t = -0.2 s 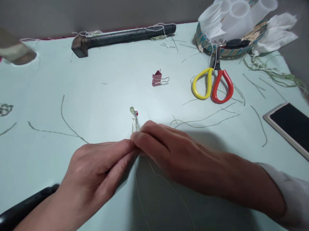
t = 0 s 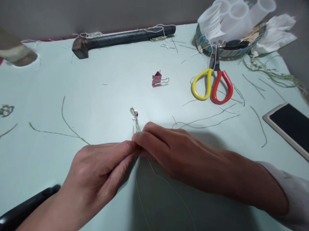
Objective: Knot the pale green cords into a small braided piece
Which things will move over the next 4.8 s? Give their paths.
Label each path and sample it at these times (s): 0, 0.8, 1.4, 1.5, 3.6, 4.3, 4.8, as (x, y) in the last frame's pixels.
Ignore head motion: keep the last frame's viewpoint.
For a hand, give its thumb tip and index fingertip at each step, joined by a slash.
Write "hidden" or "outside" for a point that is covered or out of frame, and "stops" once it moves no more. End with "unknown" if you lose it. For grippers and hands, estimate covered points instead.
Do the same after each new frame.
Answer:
pale green knotted cords: (136, 128) (137, 132) (136, 131) (137, 130) (134, 141) (135, 128) (137, 126)
left hand: (132, 152)/(130, 171) (134, 150)/(136, 162) (131, 144)/(136, 154) (131, 144)/(137, 149) unknown
right hand: (146, 148)/(142, 154) (146, 146)/(150, 157) (143, 146)/(147, 156) (144, 146)/(148, 156) (137, 143)/(136, 149) (141, 135)/(136, 144) (140, 136)/(136, 140)

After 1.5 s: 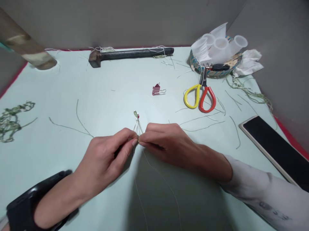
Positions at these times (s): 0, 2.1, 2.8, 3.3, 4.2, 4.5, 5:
pale green knotted cords: (138, 128) (136, 135) (137, 126) (139, 125) (138, 126) stops
left hand: (133, 138)/(137, 143) (95, 143)/(96, 150) (140, 133)/(144, 119) (126, 131)/(140, 135) (131, 128)/(136, 134) (125, 121)/(129, 119) (135, 136)/(136, 141)
right hand: (143, 141)/(146, 150) (137, 139)/(136, 145) (141, 132)/(137, 139) (140, 133)/(137, 136) (141, 134)/(137, 140) stops

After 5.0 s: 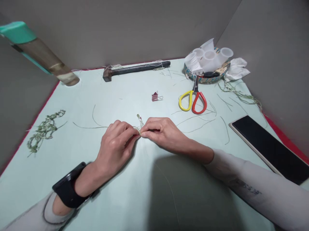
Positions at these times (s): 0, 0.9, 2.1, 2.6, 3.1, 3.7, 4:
left hand: (138, 133)/(139, 137) (128, 140)/(137, 133) (136, 132)/(140, 136) (135, 132)/(137, 140) (133, 131)/(137, 132) (131, 119)/(132, 120) (130, 117)/(134, 117)
right hand: (143, 133)/(140, 138) (144, 133)/(141, 138) (142, 134)/(140, 141) (143, 133)/(143, 137) (144, 135)/(144, 143) (150, 135)/(147, 145) (154, 136)/(150, 146)

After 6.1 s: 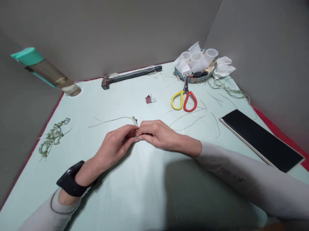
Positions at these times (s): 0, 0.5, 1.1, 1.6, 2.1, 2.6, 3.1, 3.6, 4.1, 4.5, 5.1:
pale green knotted cords: (136, 126) (136, 129) (139, 132) (139, 133) (136, 133) stops
right hand: (139, 136)/(137, 141) (143, 127)/(138, 130) (142, 148)/(146, 143) (150, 152)/(143, 155) (142, 136)/(136, 136) (142, 126)/(137, 123) (137, 130)/(137, 135) (137, 130)/(137, 134) (139, 135)/(136, 129) (137, 132)/(135, 126) (140, 137)/(143, 140)

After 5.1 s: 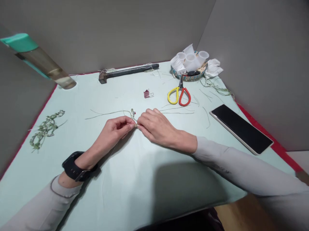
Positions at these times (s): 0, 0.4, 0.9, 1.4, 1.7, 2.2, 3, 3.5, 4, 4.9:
left hand: (137, 122)/(135, 126) (139, 125)/(137, 127) (138, 125)/(137, 127) (139, 124)/(136, 127) (138, 125)/(135, 125) (138, 129)/(137, 125) (138, 132)/(137, 125) (136, 144)/(140, 134) (121, 166)/(145, 165) (126, 113)/(130, 117)
right hand: (139, 127)/(142, 130) (160, 133)/(159, 135) (193, 131)/(202, 133) (143, 128)/(144, 129) (148, 119)/(151, 123) (138, 107)/(140, 100) (156, 124)/(157, 117) (184, 169)/(179, 178) (175, 150)/(170, 158) (139, 114)/(136, 118)

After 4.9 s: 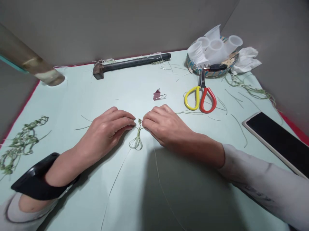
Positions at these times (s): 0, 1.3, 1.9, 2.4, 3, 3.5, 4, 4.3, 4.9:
pale green knotted cords: (138, 136) (142, 136) (144, 135) (144, 131) (145, 131) (147, 131) (148, 129) (147, 129) (140, 131)
left hand: (130, 124)/(136, 128) (135, 129)/(137, 136) (130, 135)/(139, 137) (125, 153)/(133, 152) (102, 187)/(118, 176) (95, 173)/(108, 161) (136, 169)/(140, 156) (127, 170)/(137, 163) (100, 179)/(111, 169)
right hand: (148, 124)/(143, 128) (156, 127)/(148, 132) (163, 133)/(154, 137) (180, 151)/(172, 161) (221, 180)/(189, 187) (210, 149)/(201, 157) (179, 157)/(178, 165) (170, 155)/(167, 169) (191, 166)/(188, 176)

